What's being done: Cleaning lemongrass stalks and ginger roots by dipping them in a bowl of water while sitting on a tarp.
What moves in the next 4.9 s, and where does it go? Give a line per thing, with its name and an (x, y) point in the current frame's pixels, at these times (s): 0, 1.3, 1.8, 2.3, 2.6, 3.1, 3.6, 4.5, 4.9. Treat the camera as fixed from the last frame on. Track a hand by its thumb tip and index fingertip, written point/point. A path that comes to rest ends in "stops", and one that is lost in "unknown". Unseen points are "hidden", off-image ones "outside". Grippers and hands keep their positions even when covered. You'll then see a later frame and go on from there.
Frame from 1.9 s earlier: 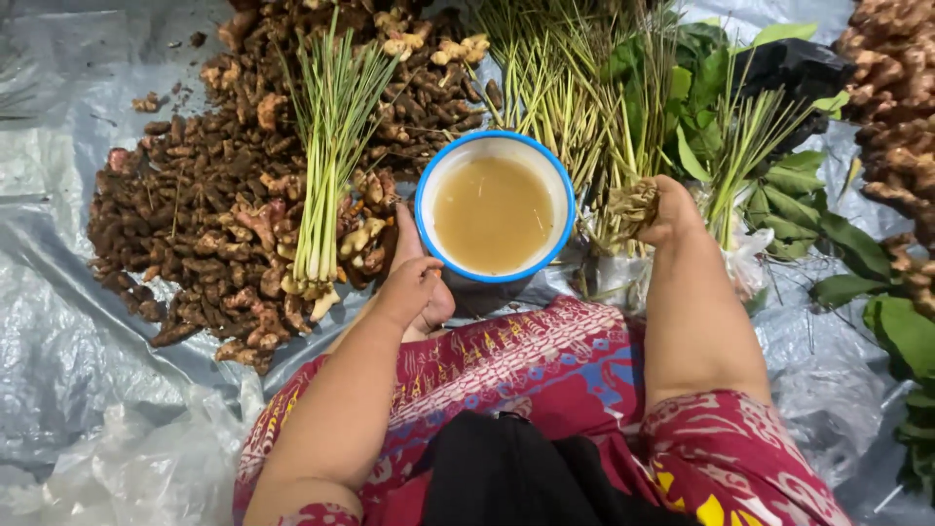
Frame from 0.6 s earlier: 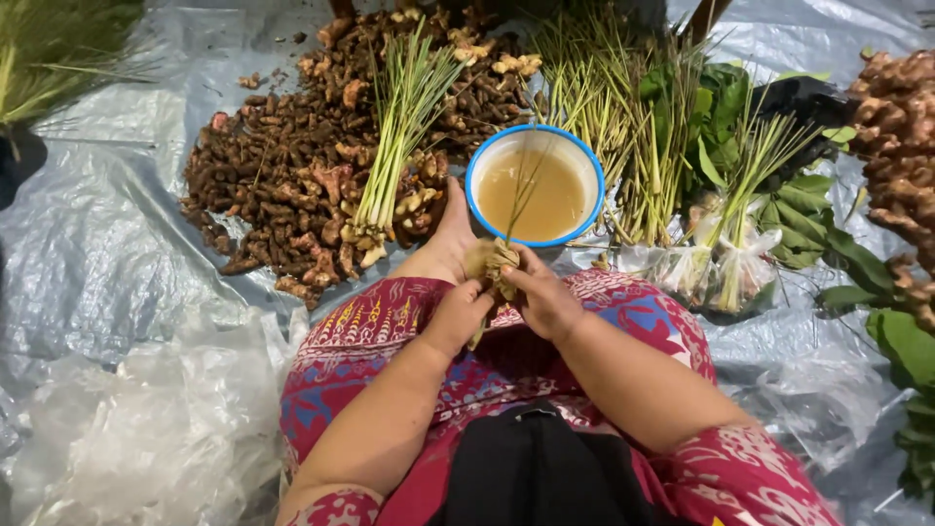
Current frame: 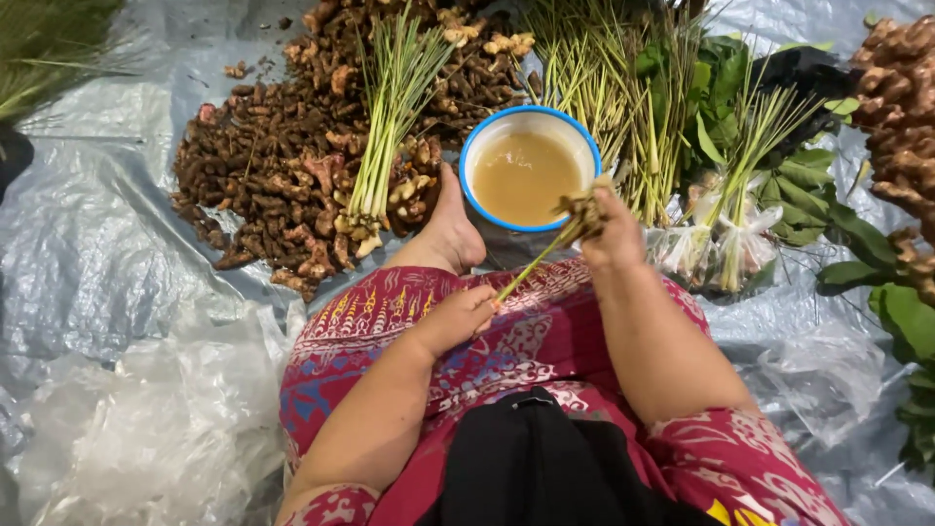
crumpled brown cloth: (581, 218) (495, 257) (486, 274) (487, 281) (497, 254) (491, 277) stops
lemongrass stalk: (538, 260) (510, 227) (451, 243) (343, 228) (362, 225) (398, 215) (396, 207) (386, 219) (376, 222)
left hand: (493, 300)/(500, 309) (480, 281)/(490, 290) (456, 251)/(457, 245) (375, 237)/(386, 242) (399, 237)/(410, 245) (434, 246)/(443, 247) (442, 250)/(450, 250) (449, 257)/(455, 257) (451, 254)/(460, 256)
right hand: (605, 196)/(602, 193) (496, 246)/(496, 240) (484, 281)/(480, 272) (482, 274)/(481, 263) (489, 250)/(493, 254) (484, 281)/(484, 271) (473, 296)/(472, 286) (479, 280)/(478, 273) (475, 280)/(476, 276)

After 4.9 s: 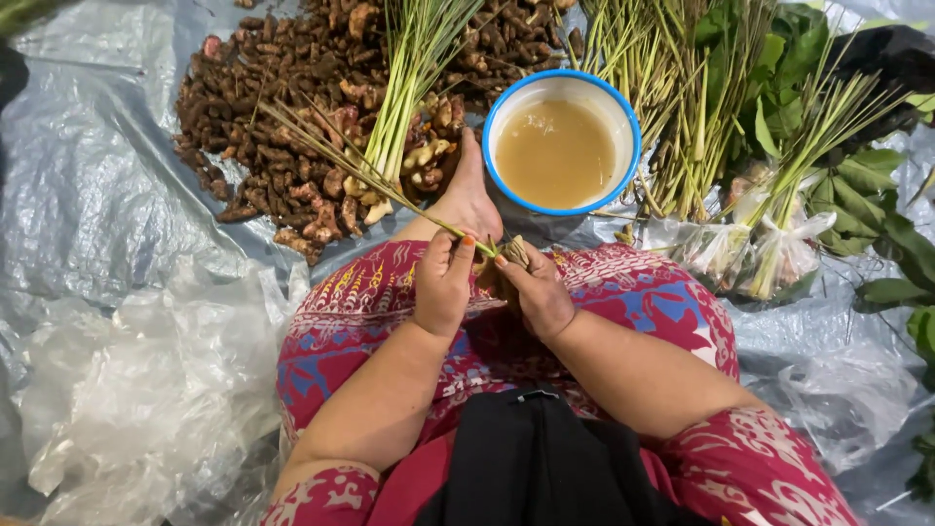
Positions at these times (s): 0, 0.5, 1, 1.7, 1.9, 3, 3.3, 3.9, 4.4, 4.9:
crumpled brown cloth: (508, 263) (525, 252) (650, 179) (528, 243) (531, 241) (701, 172) (548, 236) (553, 244) (583, 238) (538, 234)
lemongrass stalk: (389, 191) (389, 195) (366, 208) (389, 199) (389, 201) (378, 203) (395, 207) (451, 274) (477, 319) (400, 282)
left hand: (468, 235)/(477, 237) (449, 232)/(462, 237) (397, 217)/(407, 217) (435, 210)/(436, 197) (459, 213)/(464, 206) (463, 222)/(471, 225) (473, 217)/(475, 210) (503, 255)/(508, 253) (518, 288)/(528, 277) (495, 252)/(501, 242)
right hand: (492, 264)/(492, 260) (509, 232)/(510, 244) (652, 158)/(645, 169) (536, 226)/(542, 228) (517, 255)/(518, 240) (679, 173)/(693, 173) (536, 236)/(521, 215) (531, 232)/(526, 239) (591, 195)/(586, 210) (527, 260)/(516, 209)

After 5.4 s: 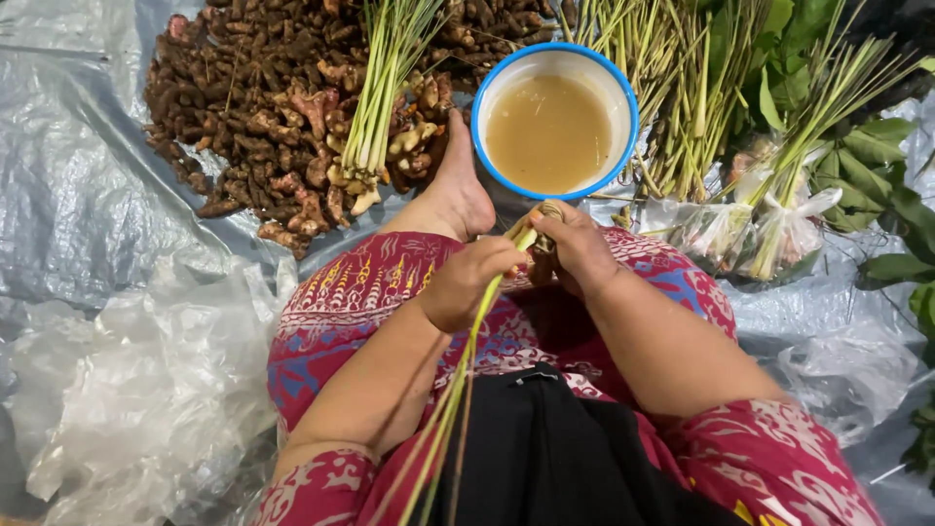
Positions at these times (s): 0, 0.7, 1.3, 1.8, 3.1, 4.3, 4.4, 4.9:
crumpled brown cloth: (545, 234) (660, 183) (500, 233) (509, 257) (639, 164) (508, 225) (505, 233) (473, 268)
lemongrass stalk: (470, 348) (435, 317) (376, 175) (341, 167) (568, 235) (529, 162) (509, 156) (395, 174)
left hand: (512, 275)/(525, 259) (500, 270)/(506, 253) (469, 219)/(471, 229) (387, 185)/(405, 204) (505, 289)/(501, 300) (500, 245)/(491, 267) (474, 221)/(474, 237) (415, 195)/(427, 205)
right hand: (522, 217)/(526, 226) (693, 131)/(671, 136) (507, 250)/(493, 214) (507, 268)/(507, 263) (667, 147)/(667, 152) (510, 224)/(512, 213) (498, 231)/(501, 217) (461, 276)/(460, 264)

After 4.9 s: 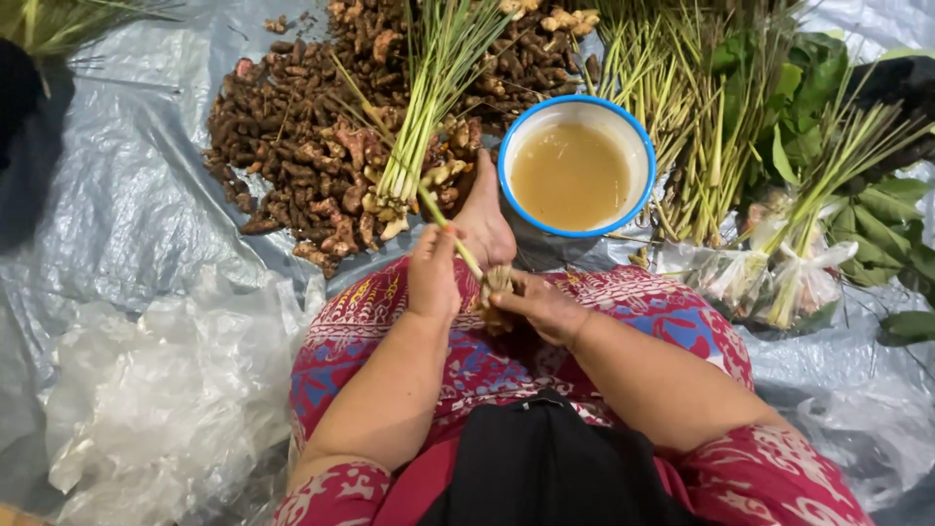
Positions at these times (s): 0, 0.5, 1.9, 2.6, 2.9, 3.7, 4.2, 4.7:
crumpled brown cloth: (497, 295) (524, 262) (525, 275) (524, 270) (523, 269) (583, 216) (729, 179) (674, 172)
lemongrass stalk: (431, 205) (347, 190) (384, 98) (422, 116) hidden hidden hidden hidden
left hand: (447, 225)/(458, 235) (418, 218)/(420, 226) (397, 156)/(389, 136) (409, 147)/(406, 128) (404, 139)/(403, 122) (497, 175)/(502, 171) (538, 218)/(544, 206) (533, 216)/(540, 203)
right hand: (485, 302)/(484, 291) (520, 259)/(518, 252) (518, 263)/(518, 257) (522, 259)/(520, 254) (521, 257)/(519, 253) (581, 207)/(579, 185) (760, 148)/(738, 168) (676, 175)/(664, 156)

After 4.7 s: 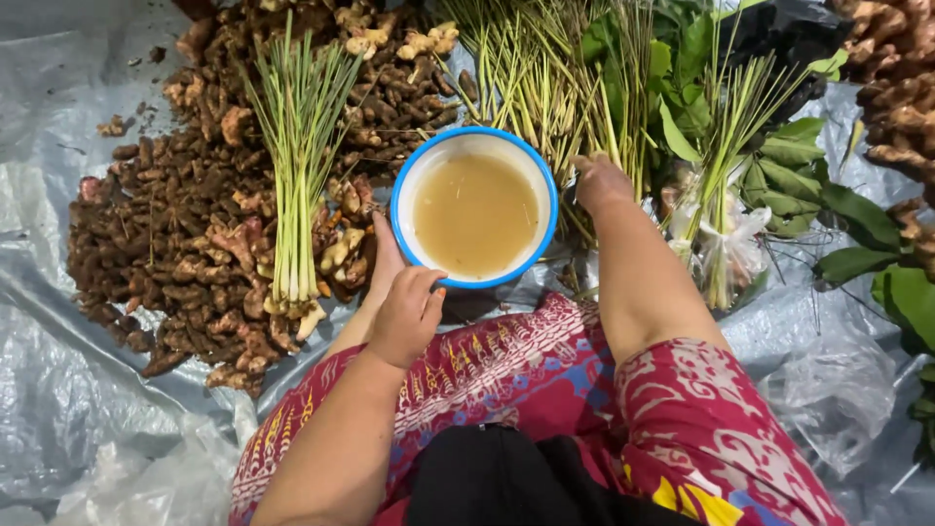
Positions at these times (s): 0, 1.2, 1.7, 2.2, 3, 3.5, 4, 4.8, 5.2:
crumpled brown cloth: (581, 178) (563, 156) hidden hidden hidden hidden hidden (559, 327) (567, 319)
lemongrass stalk: hidden hidden hidden hidden hidden hidden (560, 134) (472, 230) (526, 200)
left hand: (441, 291)/(446, 273) (439, 288)/(445, 273) (438, 284)/(443, 272) (437, 284)/(442, 272) (437, 286)/(444, 276) (435, 284)/(442, 274) (434, 298)/(441, 291) (531, 289)/(531, 262) (547, 269)/(541, 249)
right hand: (584, 182)/(567, 163) (564, 172)/(560, 170) (566, 149)/(567, 141) (570, 149)/(569, 145) (540, 139)/(537, 141) (539, 138)/(534, 133) (598, 174)/(599, 178) (527, 349)/(549, 348) (548, 348)/(540, 335)

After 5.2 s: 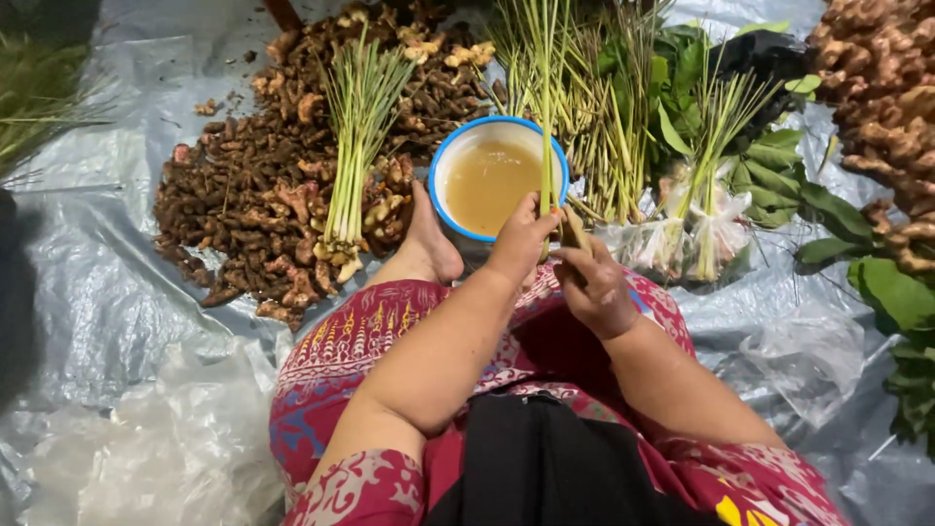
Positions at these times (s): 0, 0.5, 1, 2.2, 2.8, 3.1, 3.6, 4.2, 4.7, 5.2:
crumpled brown cloth: (574, 241) (568, 228) hidden (583, 180) (534, 204) (478, 249) (521, 228) (593, 189) (592, 190) (500, 223)
lemongrass stalk: (546, 146) (535, 136) (490, 168) (516, 260) (472, 209) (480, 224) (501, 240) (507, 264) (409, 202) (478, 230)
left hand: (560, 211)/(556, 197) (547, 206)/(546, 194) (484, 239)/(493, 235) (442, 327)/(455, 331) (439, 298)/(449, 293) (452, 306)/(453, 296) (456, 313)/(468, 307) (434, 328)/(441, 334) (419, 303)/(419, 296) (445, 315)/(437, 306)
right hand: (558, 270)/(552, 252) (566, 236)/(566, 243) (628, 197)/(649, 177) (596, 169)/(597, 176) (567, 182)/(545, 165) (488, 234)/(497, 201) (522, 214)/(528, 187) (601, 174)/(625, 152) (612, 184)/(607, 173) (497, 222)/(513, 205)

